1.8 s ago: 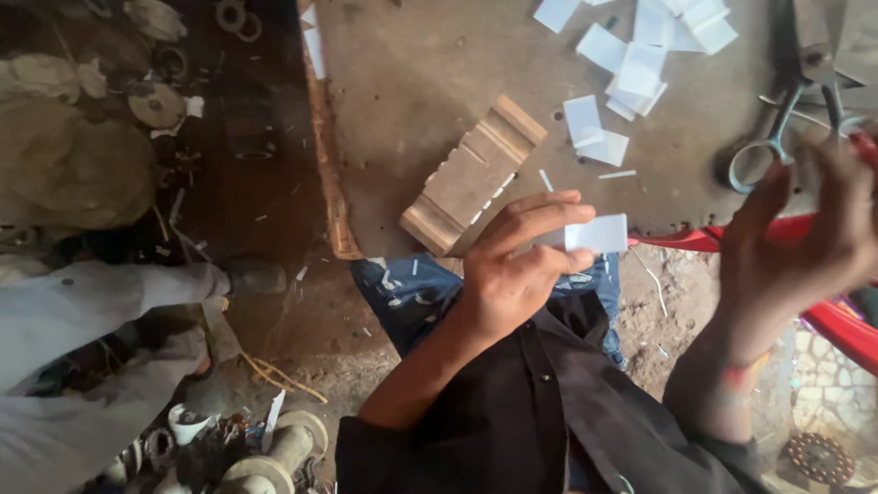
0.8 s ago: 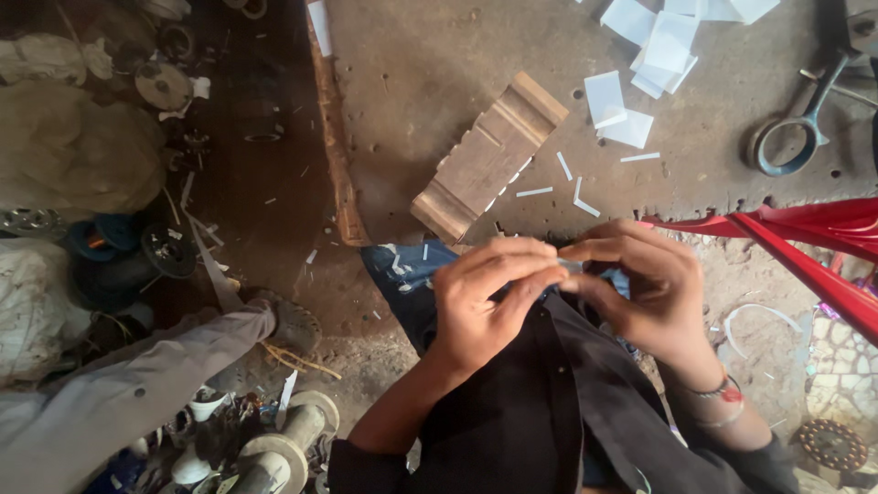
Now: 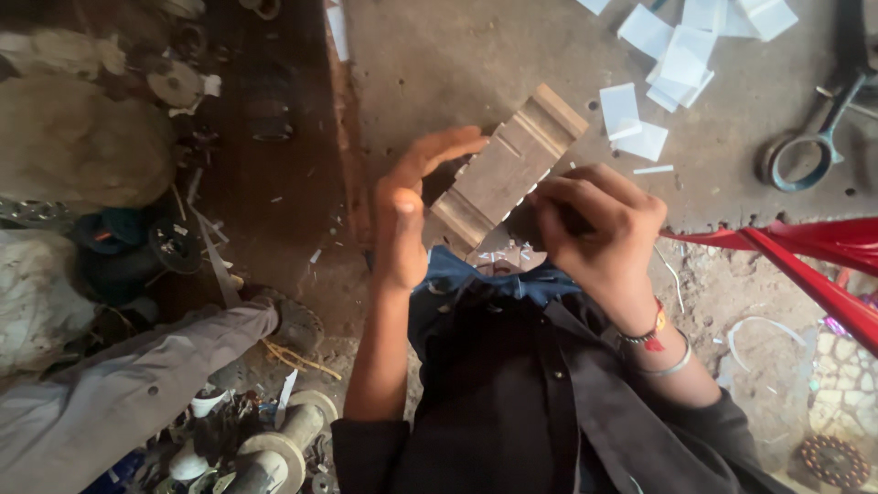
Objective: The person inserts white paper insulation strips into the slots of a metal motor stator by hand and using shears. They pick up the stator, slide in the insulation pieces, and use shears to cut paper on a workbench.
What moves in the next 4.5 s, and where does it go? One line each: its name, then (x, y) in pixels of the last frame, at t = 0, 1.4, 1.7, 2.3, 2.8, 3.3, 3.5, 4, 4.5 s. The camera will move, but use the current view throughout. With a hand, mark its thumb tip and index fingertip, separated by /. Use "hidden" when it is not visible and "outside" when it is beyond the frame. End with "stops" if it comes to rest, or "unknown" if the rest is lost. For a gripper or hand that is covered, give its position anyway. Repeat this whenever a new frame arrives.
large metal shears: (860, 75) (860, 75) (860, 75) (860, 75) (860, 75) (875, 60) (863, 63) (685, 297) (685, 289)
white insulation paper piece: (620, 110) (620, 110) (620, 110) (620, 110) (620, 110) (623, 98) (610, 122) (633, 167) (670, 180)
left hand: (399, 208)/(464, 134) (423, 163)/(468, 116) (478, 145)/(483, 120) (477, 146)/(482, 130) (406, 141)/(393, 119) (609, 164)/(616, 119) (608, 158)/(604, 141) (648, 168)/(657, 153) (660, 195)/(672, 169)
right hand: (546, 200)/(541, 192) (543, 189)/(554, 190) (543, 181)/(547, 179) (547, 188)/(546, 186) (581, 210)/(576, 191) (845, 180)/(873, 155) (830, 187)/(855, 162) (681, 369)/(647, 296) (675, 373)/(657, 258)

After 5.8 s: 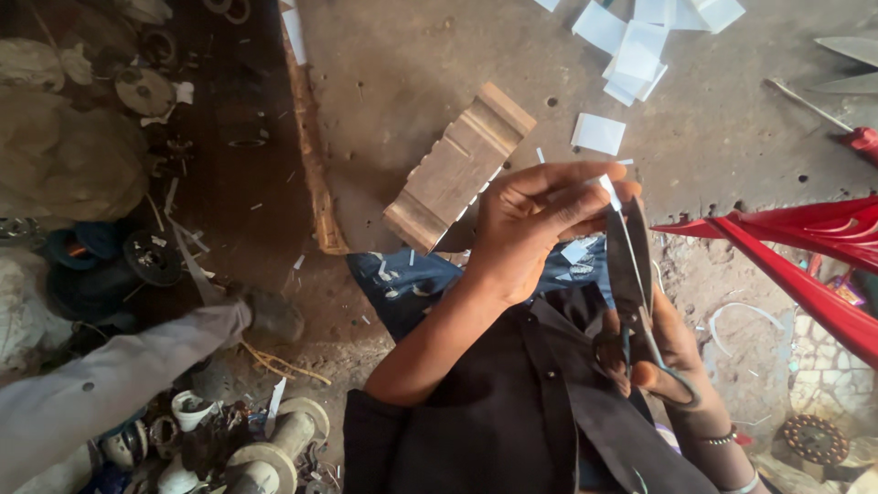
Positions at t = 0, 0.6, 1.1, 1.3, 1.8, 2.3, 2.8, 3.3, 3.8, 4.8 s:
large metal shears: (637, 305) (631, 305) (817, 62) (777, 114) stops
white insulation paper piece: (608, 191) (618, 198) (586, 224) (584, 254) (565, 267) (557, 278) (543, 283) (484, 211) stops
left hand: (594, 196)/(608, 172) (606, 207)/(620, 195) (596, 238)/(587, 236) (599, 272)/(580, 268) (548, 266)/(557, 257) (555, 297)/(537, 274) (548, 285)/(520, 278) (396, 302)/(386, 281) (373, 272)/(360, 203) (389, 158)/(413, 147)
right hand: (643, 378)/(616, 278) (615, 373)/(631, 281) (798, 184)/(796, 146) (664, 258)/(655, 251) (595, 275)/(594, 263) (588, 285)/(578, 269) (560, 309)/(555, 273) (495, 211)/(496, 201) (494, 199)/(488, 192) (473, 208)/(475, 191)

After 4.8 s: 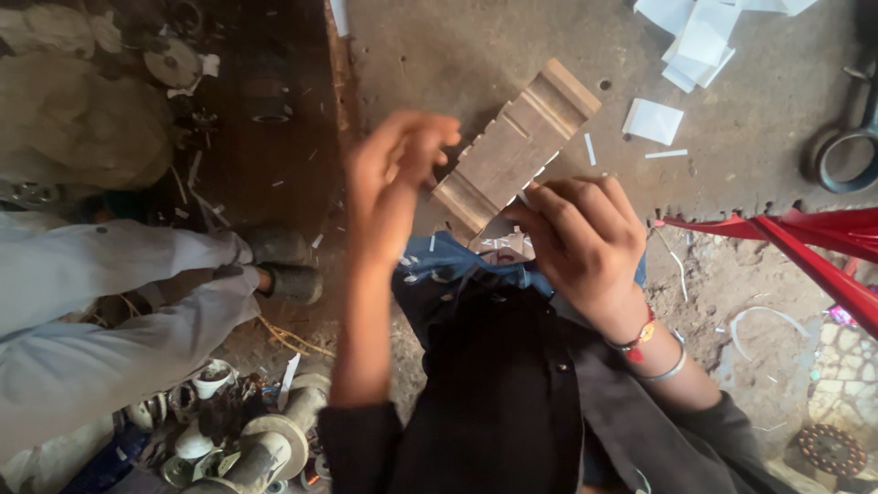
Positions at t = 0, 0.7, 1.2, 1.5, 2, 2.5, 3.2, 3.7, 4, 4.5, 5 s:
large metal shears: (868, 102) (868, 102) (868, 102) (868, 102) (868, 102) (868, 102) (868, 102) outside outside (729, 287) (718, 303)
white insulation paper piece: (661, 12) (661, 12) (661, 12) (661, 12) (661, 12) (661, 12) (661, 12) outside (687, 12) (790, 126) (748, 171)
left hand: (432, 137)/(452, 128) (489, 159)/(492, 132) (467, 136)/(482, 133) (465, 141)/(480, 127) (460, 144)/(472, 128) (471, 143)/(480, 129) (560, 271)/(564, 253) (685, 36)/outside (687, 30)/outside (754, 123)/(776, 103) (718, 173)/(735, 154)
right hand: (515, 195)/(520, 176) (535, 199)/(548, 194) (545, 178)/(553, 182) (533, 186)/(541, 189) (533, 187)/(539, 187) (533, 177)/(539, 180) (844, 194)/(857, 166) (869, 156)/outside outside (710, 365)/(636, 323) (673, 356)/(637, 322)

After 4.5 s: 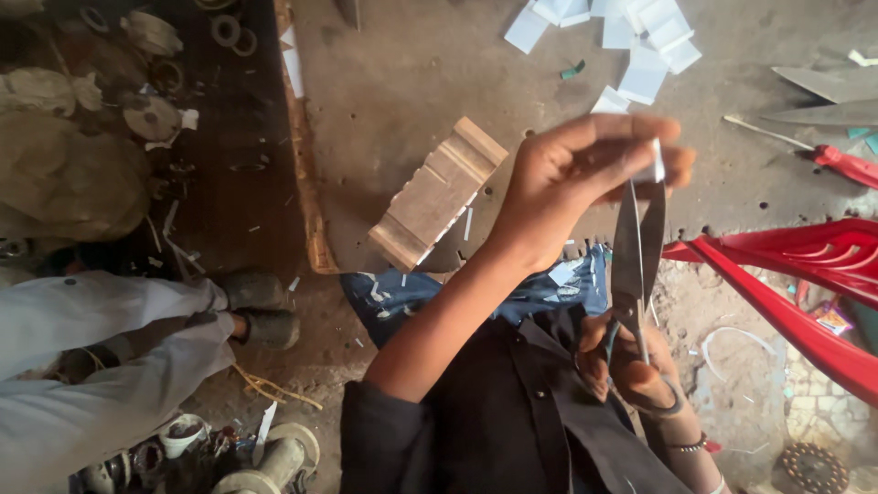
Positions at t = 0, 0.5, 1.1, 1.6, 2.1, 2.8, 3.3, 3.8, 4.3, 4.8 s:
metal motor stator: (438, 193) (438, 193) (438, 193) (438, 193) (438, 193) (438, 193) (438, 193) (438, 193) (452, 191) (456, 187)
large metal shears: (631, 299) (620, 314) (655, 328) (622, 322) (618, 320) (749, 95) stops
white insulation paper piece: (656, 161) (631, 199) (612, 226) (616, 218) (620, 223) (571, 260) (542, 292) (506, 288) (502, 241) (498, 201)
left hand: (642, 158)/(657, 141) (621, 201)/(633, 184) (624, 218)/(614, 191) (603, 216)/(620, 196) (607, 225)/(623, 210) (570, 275)/(567, 275) (526, 303)/(529, 287) (514, 317)/(505, 298) (448, 160)/(451, 135) (441, 157)/(462, 144)
right hand: (647, 377)/(586, 343) (612, 370)/(585, 342) (633, 383)/(611, 346) (631, 387)/(587, 357) (587, 379)/(592, 368) (647, 236)/(643, 222) (583, 298)/(575, 288) (528, 300)/(532, 276) (523, 214)/(514, 201) (527, 195)/(538, 198)

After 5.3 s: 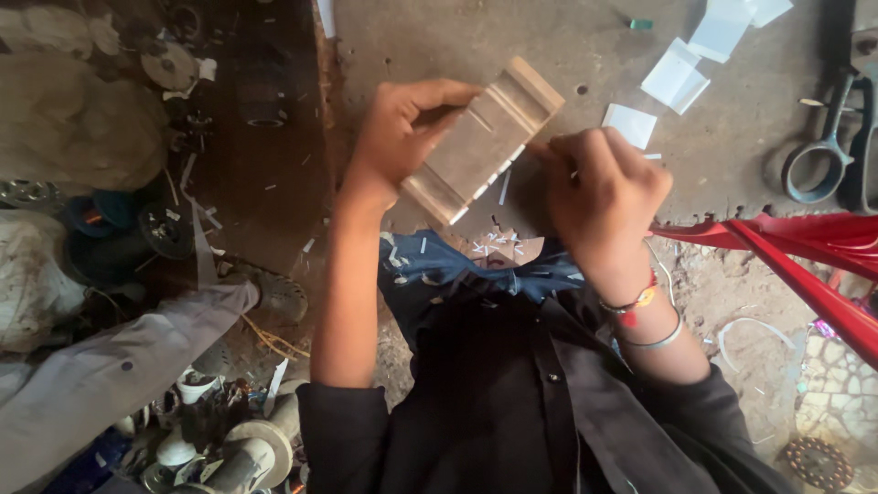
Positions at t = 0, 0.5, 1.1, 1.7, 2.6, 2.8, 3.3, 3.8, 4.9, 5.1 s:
large metal shears: (857, 58) (857, 58) (865, 37) (818, 235) (668, 274) (662, 268) (666, 285) (663, 279) (873, 8) (873, 8)
white insulation paper piece: (671, 71) (671, 71) (676, 55) (693, 77) (676, 164) (648, 153) (651, 152) (657, 171) (624, 175) (627, 202)
left hand: (468, 116)/(485, 88) (454, 83)/(462, 68) (671, 127)/(686, 102) (700, 103)/(711, 63) (659, 172)/(673, 158) (661, 153)/(683, 119) (644, 146)/(653, 136) (643, 180)/(663, 156) (617, 197)/(606, 203) (616, 218)/(608, 221)
right hand: (548, 142)/(567, 155) (567, 184)/(571, 172) (829, 178)/(843, 140) (723, 310)/(686, 266) (626, 336)/(607, 300) (620, 331)/(610, 294) (663, 365)/(606, 308) (654, 354)/(604, 308) outside/(876, 99) (687, 210)/(685, 207)

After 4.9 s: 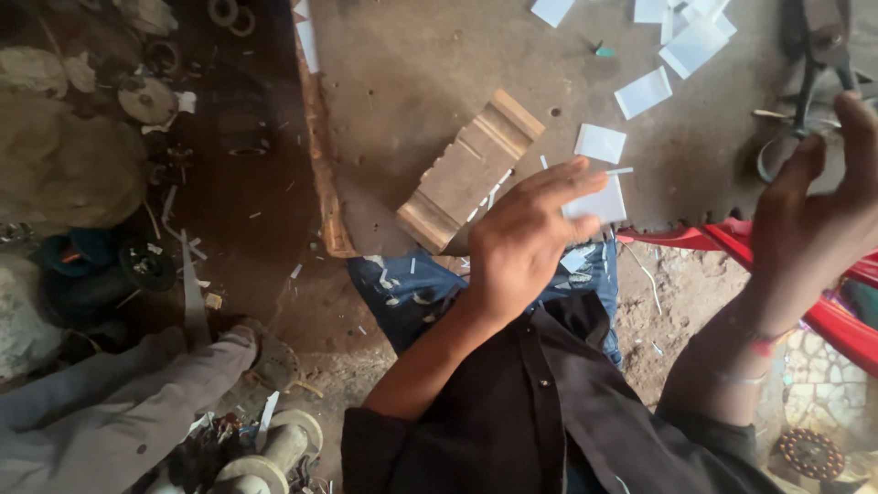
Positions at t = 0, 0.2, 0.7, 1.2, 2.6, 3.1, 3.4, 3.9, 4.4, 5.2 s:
large metal shears: (826, 44) (826, 44) (826, 44) (826, 44) (826, 44) (826, 44) (826, 44) (837, 35) (866, 109) (690, 270)
white insulation paper piece: (598, 200) (603, 226) (574, 267) (537, 244) hidden hidden hidden hidden hidden hidden
white insulation paper piece: (642, 92) (642, 92) (642, 92) (642, 92) (642, 92) (642, 92) (642, 92) (642, 92) (645, 76) (672, 133)
left hand: (593, 220)/(583, 226) (594, 240)/(587, 244) (560, 275)/(563, 255) (521, 279)/(526, 256) (450, 140)/(463, 124) (456, 146)/(466, 128) (452, 143)/(461, 125) (654, 228)/(687, 184) (672, 93)/(665, 47) (676, 143)/(696, 124)
right hand: (833, 156)/(820, 122) (659, 229)/(657, 226) (612, 266)/(607, 256) (555, 255)/(568, 233) (517, 173)/(531, 172) (532, 175)/(541, 177) (540, 171)/(540, 174) (829, 170)/(832, 140) (807, 201)/(840, 179) (671, 353)/(625, 317)

